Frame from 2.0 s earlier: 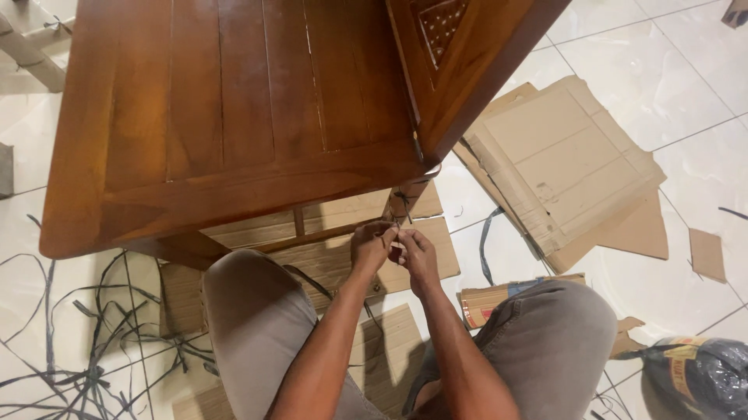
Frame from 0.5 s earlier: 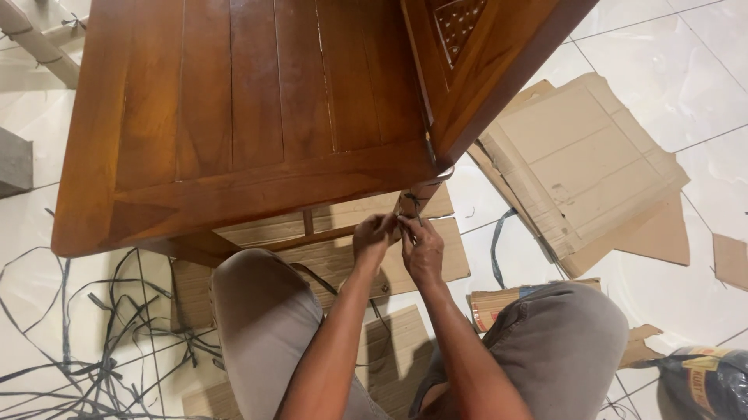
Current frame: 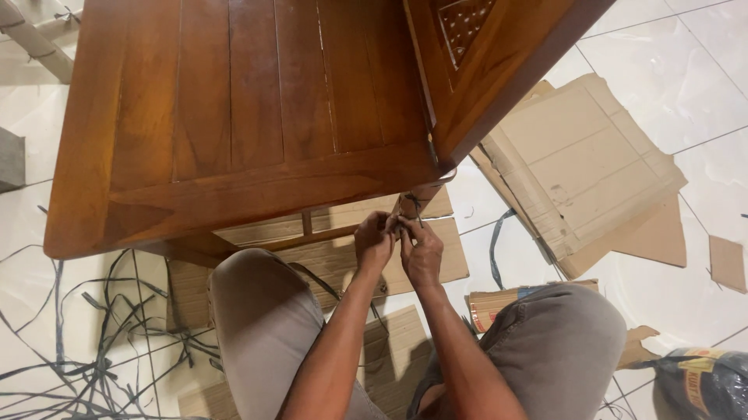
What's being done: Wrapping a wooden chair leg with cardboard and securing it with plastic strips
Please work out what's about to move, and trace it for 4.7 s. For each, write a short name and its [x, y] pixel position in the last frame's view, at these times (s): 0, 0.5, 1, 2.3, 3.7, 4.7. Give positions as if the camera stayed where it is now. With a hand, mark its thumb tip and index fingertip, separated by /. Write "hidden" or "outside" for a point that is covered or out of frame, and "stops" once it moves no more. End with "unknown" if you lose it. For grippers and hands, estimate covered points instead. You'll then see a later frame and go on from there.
right hand: [402, 231]/[396, 221] [401, 226]/[399, 222] [403, 221]/[404, 222] [402, 224]/[402, 226] [413, 236]/[412, 241] [394, 282]/[397, 289]

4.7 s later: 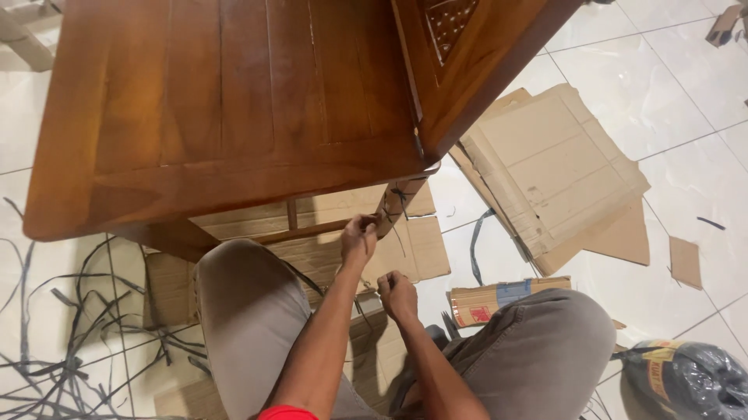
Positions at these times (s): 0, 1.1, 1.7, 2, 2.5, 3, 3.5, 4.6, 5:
left hand: [373, 224]/[375, 220] [373, 233]/[373, 233] [369, 250]/[366, 250] [381, 262]/[384, 262] [396, 264]/[397, 265] [344, 299]/[342, 301] [278, 320]/[278, 319] [207, 419]/[205, 417] outside
right hand: [380, 279]/[383, 286] [372, 297]/[372, 300] [372, 298]/[373, 301] [376, 298]/[378, 301] [415, 266]/[416, 265] [360, 292]/[362, 292] [278, 318]/[280, 312] [231, 384]/[233, 375] [234, 390]/[235, 381]

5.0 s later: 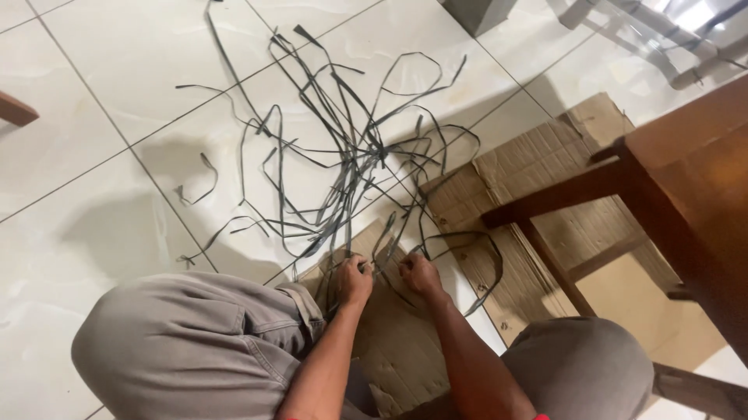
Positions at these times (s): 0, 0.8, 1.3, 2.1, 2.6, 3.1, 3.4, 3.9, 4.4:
black plastic strip: hidden hidden hidden hidden hidden hidden hidden [445, 179] [443, 245]
left hand: [367, 264]/[366, 262] [334, 255]/[329, 248] [348, 263]/[343, 253] [380, 274]/[370, 259] [391, 292]/[392, 272] [396, 260]/[384, 234] [400, 278]/[395, 254] [412, 278]/[400, 254] [438, 246]/[434, 242]
right hand: [400, 268]/[401, 265] [400, 256]/[405, 243] [422, 250]/[412, 229] [405, 252]/[404, 245] [428, 269]/[432, 257] [416, 237]/[418, 231] [434, 203]/[432, 197] [445, 179]/[443, 179] [447, 246]/[442, 257]

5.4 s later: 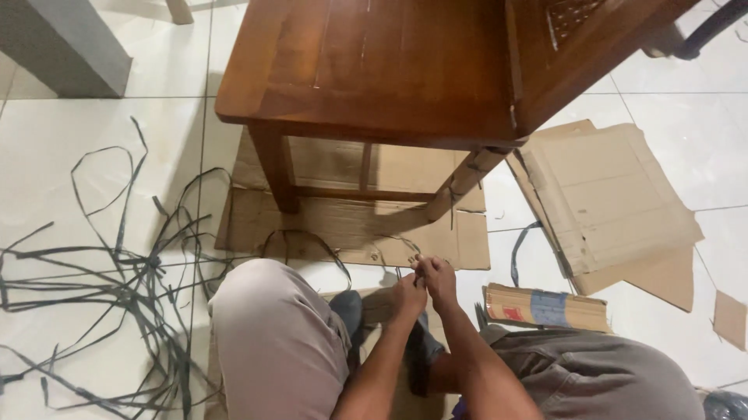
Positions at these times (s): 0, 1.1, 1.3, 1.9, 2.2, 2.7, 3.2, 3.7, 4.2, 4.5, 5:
black plastic strip: [415, 262] [449, 218] [449, 214] [437, 226] [434, 230] [434, 222] [426, 232] [424, 244] [429, 231] stops
left hand: [421, 279]/[420, 284] [442, 220]/[434, 218] [440, 222]/[431, 220] [417, 233]/[417, 232] [392, 228]/[401, 220] [428, 220]/[422, 225] [425, 233]/[417, 233] [427, 237]/[424, 235] [425, 241]/[427, 236] [423, 236]/[424, 233] [423, 232]/[426, 234]
right hand: [418, 257]/[414, 262] [461, 209]/[459, 205] [458, 207]/[454, 209] [442, 220]/[443, 224] [437, 225]/[435, 225] [443, 233]/[441, 224] [435, 249]/[427, 246] [430, 252]/[424, 250] [434, 224]/[436, 228] [438, 230]/[439, 233] [438, 246]/[438, 253]

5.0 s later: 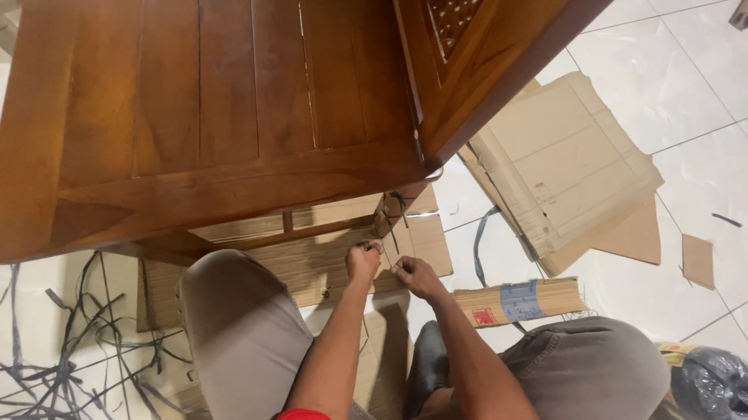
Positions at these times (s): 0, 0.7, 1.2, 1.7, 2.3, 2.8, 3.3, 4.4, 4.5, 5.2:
black plastic strip: [385, 255] [382, 249] [381, 246] [383, 244] [383, 247] [380, 240] [386, 238] [377, 248] [381, 248] [383, 241]
left hand: [378, 250]/[382, 251] [378, 246]/[377, 251] [380, 244]/[375, 247] [376, 248]/[379, 251] [382, 251]/[385, 247] [372, 240]/[368, 246] [374, 233]/[374, 235] [380, 245]/[380, 243] [382, 246]/[380, 244] [377, 253]/[381, 247]
right hand: [394, 270]/[396, 275] [389, 252]/[388, 250] [391, 254]/[384, 248] [389, 248]/[391, 248] [388, 248]/[388, 248] [394, 249]/[395, 249] [392, 257]/[390, 256] [389, 262]/[383, 257] [390, 255]/[388, 250] [381, 236]/[385, 235]

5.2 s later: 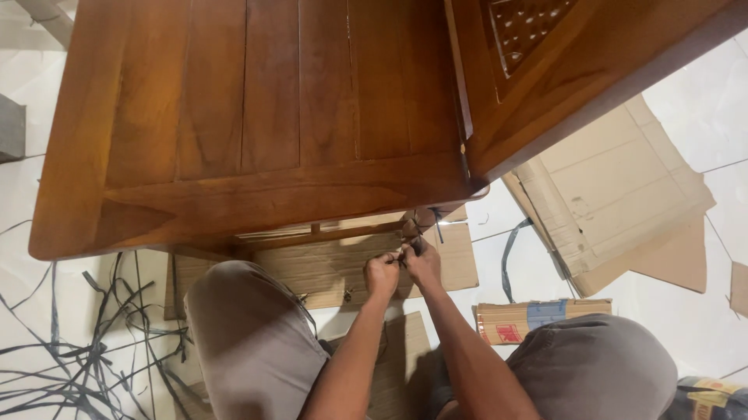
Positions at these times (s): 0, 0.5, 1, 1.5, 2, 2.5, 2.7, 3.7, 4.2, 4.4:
left hand: [395, 262]/[399, 256] [394, 255]/[393, 257] [398, 235]/[399, 240] [399, 237]/[402, 242] [394, 238]/[393, 241] [402, 243]/[403, 240] [403, 243]/[402, 239] [398, 238]/[397, 237] [387, 237]/[389, 237] [389, 244]/[389, 244]
right hand: [400, 246]/[404, 245] [402, 252]/[406, 250] [404, 246]/[412, 250] [405, 244]/[411, 242] [410, 255]/[408, 248] [406, 251]/[408, 246] [404, 249]/[409, 248] [407, 259]/[408, 258] [399, 282]/[402, 282] [396, 291]/[400, 289]

